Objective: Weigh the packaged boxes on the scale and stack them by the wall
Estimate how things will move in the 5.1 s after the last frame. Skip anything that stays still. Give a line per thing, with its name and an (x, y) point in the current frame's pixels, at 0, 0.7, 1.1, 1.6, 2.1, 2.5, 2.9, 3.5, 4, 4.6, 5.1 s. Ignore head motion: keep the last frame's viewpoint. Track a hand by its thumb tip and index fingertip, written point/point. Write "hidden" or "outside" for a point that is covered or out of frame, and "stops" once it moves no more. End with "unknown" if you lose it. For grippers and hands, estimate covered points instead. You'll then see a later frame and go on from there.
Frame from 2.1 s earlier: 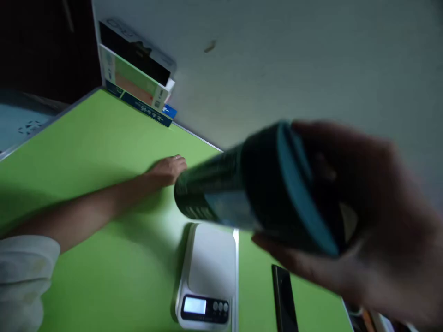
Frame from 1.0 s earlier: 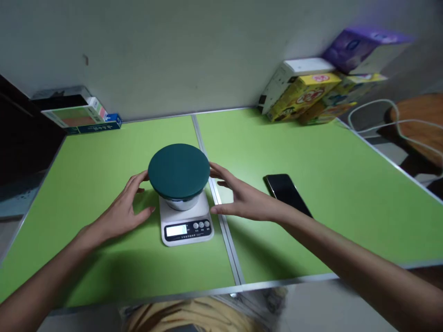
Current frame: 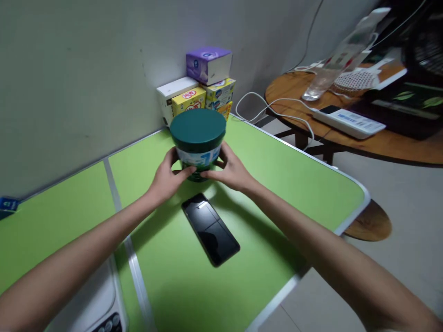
dark green lidded tub: (199, 144) (203, 116) (203, 114) (203, 124) stops
silver and black R&O toothpaste box: outside outside outside outside outside outside outside outside (66, 281) (67, 288) (67, 288)
left hand: (197, 166)/(184, 146) (204, 135)/(195, 126) (201, 135)/(192, 130) (188, 156)/(184, 143) (86, 246)/(102, 216) (37, 239)/(39, 232) outside outside outside outside outside/(29, 320)

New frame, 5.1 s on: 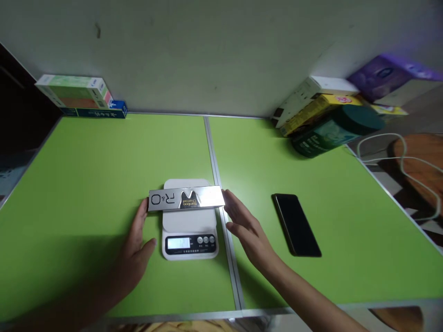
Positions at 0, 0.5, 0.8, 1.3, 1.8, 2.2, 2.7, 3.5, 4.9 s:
silver and black R&O toothpaste box: (186, 198) (200, 211) (244, 235) (282, 232) (296, 216) (293, 194) (305, 107) (294, 93) (283, 104)
left hand: (158, 235)/(144, 201) (165, 253)/(146, 209) (198, 286)/(171, 222) (225, 229)/(212, 203) (243, 207)/(241, 195) (245, 189)/(230, 180) (282, 129)/(281, 113) (271, 118)/(274, 108) (105, 125)/(103, 111)
right hand: (223, 222)/(223, 189) (244, 250)/(242, 204) (321, 261)/(305, 239) (388, 260)/(358, 242) (375, 240)/(356, 229) (384, 206)/(364, 199) (333, 84)/(344, 78) (312, 82)/(307, 73) (135, 130)/(130, 119)

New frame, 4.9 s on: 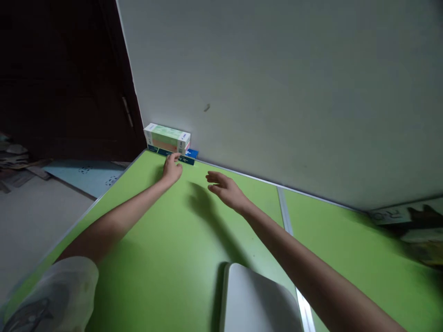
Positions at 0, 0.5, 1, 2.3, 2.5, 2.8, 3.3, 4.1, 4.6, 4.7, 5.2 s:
light green and white toothpaste box: (167, 136) (168, 137) (185, 154) (264, 317) (264, 317) (264, 317) (264, 317) (262, 316) outside outside outside
left hand: (178, 166)/(180, 154) (152, 142)/(143, 127) (168, 174)/(159, 151) outside/(199, 288) outside/(200, 296) outside/(201, 298) outside/(199, 286) (210, 300)/(196, 265) (250, 319)/(238, 288) (281, 317)/(264, 285) (434, 312)/(406, 272)
right hand: (207, 185)/(203, 171) (180, 154)/(185, 137) (204, 170)/(209, 146) outside outside outside outside outside outside outside outside

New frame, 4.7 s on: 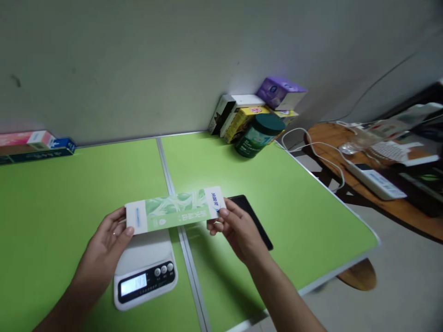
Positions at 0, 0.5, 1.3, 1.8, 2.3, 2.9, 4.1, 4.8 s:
light green and white toothpaste box: (176, 209) (234, 145) (216, 109) stops
left hand: (131, 222)/(130, 212) (215, 165)/(208, 154) (211, 128)/(205, 121) (210, 130)/(207, 121) (210, 131)/(205, 120) (212, 127)/(207, 122) (214, 128)/(208, 123) (212, 132)/(207, 123)
right hand: (218, 207)/(209, 199) (253, 133)/(254, 132) (234, 101)/(231, 98) (230, 102)/(224, 99) (234, 105)/(228, 96) (235, 104)/(234, 100) (235, 110)/(227, 102) (231, 115)/(225, 99)

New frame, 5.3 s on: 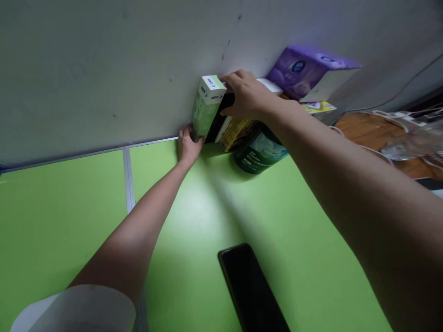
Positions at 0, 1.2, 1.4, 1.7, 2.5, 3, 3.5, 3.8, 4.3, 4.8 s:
silver and black R&O toothpaste box: (220, 115) (211, 127) stops
light green and white toothpaste box: (207, 108) (197, 120) stops
pink and white toothpaste box: hidden outside outside outside outside outside outside outside outside (141, 274)
left hand: (201, 139)/(192, 124) outside outside outside outside outside outside outside outside (82, 314)/(95, 248)
right hand: (222, 114)/(218, 82) outside outside outside (2, 331)/(67, 243) outside/(141, 323) outside outside/(139, 311) outside (203, 247)/(231, 231)

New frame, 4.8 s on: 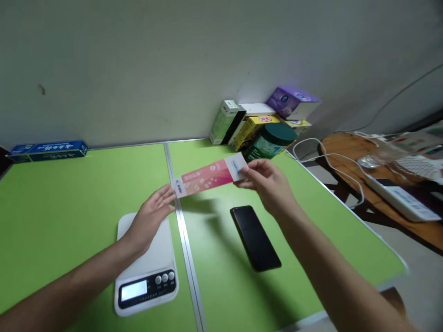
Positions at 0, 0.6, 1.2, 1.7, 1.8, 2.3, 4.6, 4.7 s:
pink and white toothpaste box: (210, 176) (219, 118) (218, 118) (219, 117) (218, 118) (217, 125) stops
blue toothpaste box: (48, 150) (48, 150) (48, 150) (48, 150) (48, 150) (48, 150) (127, 191) (136, 201)
left hand: (173, 203)/(169, 184) (210, 141)/(210, 133) (211, 140)/(207, 130) (211, 139)/(208, 131) (211, 140)/(206, 130) (200, 163)/(207, 152) (76, 216)/(80, 203) (79, 231)/(80, 215)
right hand: (236, 168)/(247, 169) (224, 113)/(225, 108) (222, 144)/(219, 142) (217, 148)/(215, 143) (217, 148)/(215, 144) (204, 163)/(198, 165) (159, 195)/(159, 182) (175, 210)/(174, 190)

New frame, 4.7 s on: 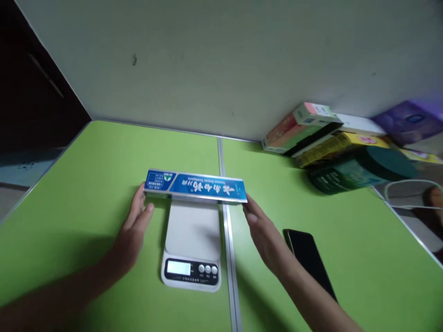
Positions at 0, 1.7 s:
blue toothpaste box: (196, 186) (200, 216)
right hand: (245, 211)/(236, 188) (267, 243)/(252, 226)

